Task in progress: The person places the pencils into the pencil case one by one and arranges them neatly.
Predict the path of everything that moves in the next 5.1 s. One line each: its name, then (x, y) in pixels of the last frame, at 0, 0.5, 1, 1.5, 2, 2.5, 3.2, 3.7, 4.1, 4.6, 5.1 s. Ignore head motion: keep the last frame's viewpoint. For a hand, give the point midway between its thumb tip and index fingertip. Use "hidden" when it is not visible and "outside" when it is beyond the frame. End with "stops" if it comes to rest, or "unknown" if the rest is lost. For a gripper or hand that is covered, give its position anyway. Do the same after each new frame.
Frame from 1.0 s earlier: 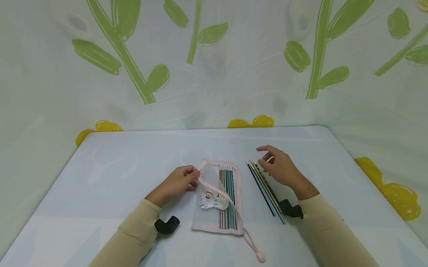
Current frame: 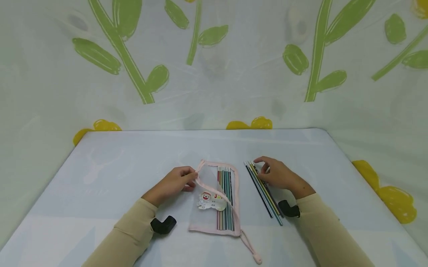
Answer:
dark blue pencil: (267, 189) (267, 189) (267, 189) (269, 191) (270, 189) (270, 183) (265, 183) (256, 176) (249, 174) (243, 177) (240, 180)
right hand: (255, 169) (256, 168) (257, 169) (256, 170) (259, 167) (261, 158) (257, 156) (256, 149) (252, 149) (247, 152) (242, 156)

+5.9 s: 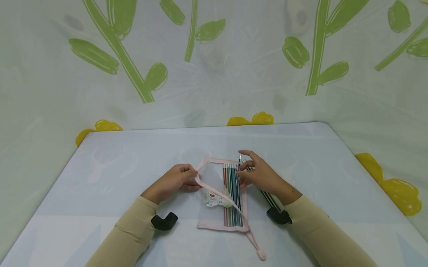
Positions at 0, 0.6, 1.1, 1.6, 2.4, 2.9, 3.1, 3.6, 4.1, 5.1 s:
dark blue pencil: (239, 187) (238, 192) (236, 195) (235, 196) (235, 196) (236, 197) hidden hidden hidden hidden
right hand: (237, 163) (235, 168) (233, 171) (231, 172) (232, 172) (241, 164) (244, 161) (251, 161) (253, 167) (254, 169)

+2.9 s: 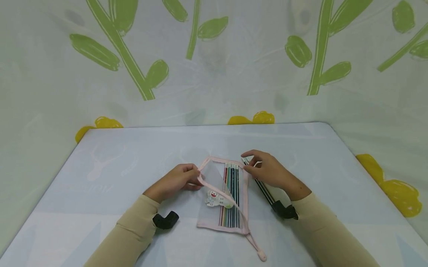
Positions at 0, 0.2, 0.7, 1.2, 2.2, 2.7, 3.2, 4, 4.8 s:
yellow pencil: hidden hidden (265, 186) (265, 186) (265, 186) (267, 186) (267, 180) (249, 177) (240, 180)
right hand: (242, 163) (245, 161) (251, 160) (253, 167) (254, 169) (256, 166) (256, 158) (248, 151) (239, 156)

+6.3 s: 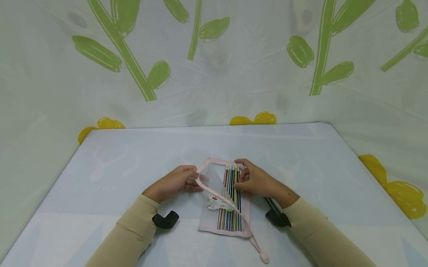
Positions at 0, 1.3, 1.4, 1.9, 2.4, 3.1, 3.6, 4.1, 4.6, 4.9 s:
teal pencil: (266, 193) (266, 193) (266, 193) (266, 193) (266, 193) (272, 192) (273, 190) (258, 183) (244, 183) (242, 186)
right hand: (233, 173) (247, 166) (249, 167) (250, 172) (252, 172) (256, 169) (258, 164) (253, 153) (246, 156) (242, 159)

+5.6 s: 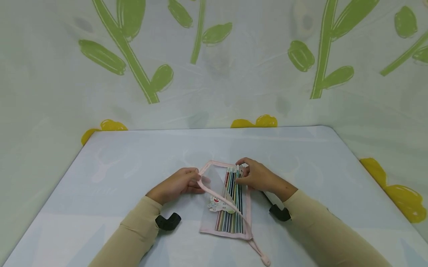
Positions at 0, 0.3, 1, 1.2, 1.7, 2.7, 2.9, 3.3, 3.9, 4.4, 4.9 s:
black pencil: (262, 192) (262, 192) (262, 192) (262, 192) (262, 191) (264, 182) (264, 177) (262, 173) (258, 173) (255, 171) (250, 175)
right hand: (234, 173) (234, 174) (250, 173) (252, 176) (252, 178) (255, 170) (256, 168) (256, 163) (256, 155) (256, 151) (252, 154)

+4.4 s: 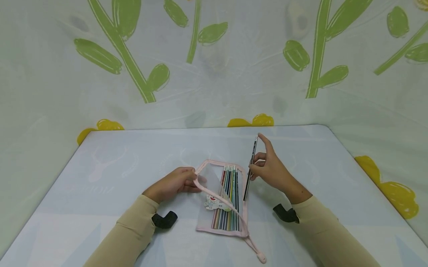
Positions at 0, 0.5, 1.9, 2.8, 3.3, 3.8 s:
black pencil: (251, 169) (245, 174) (235, 191) (230, 198) (230, 200) hidden
left hand: (194, 179) (195, 179) (194, 180) (195, 180) (200, 179) (215, 168)
right hand: (252, 150) (247, 153) (234, 170) (227, 176) (233, 176) (249, 172)

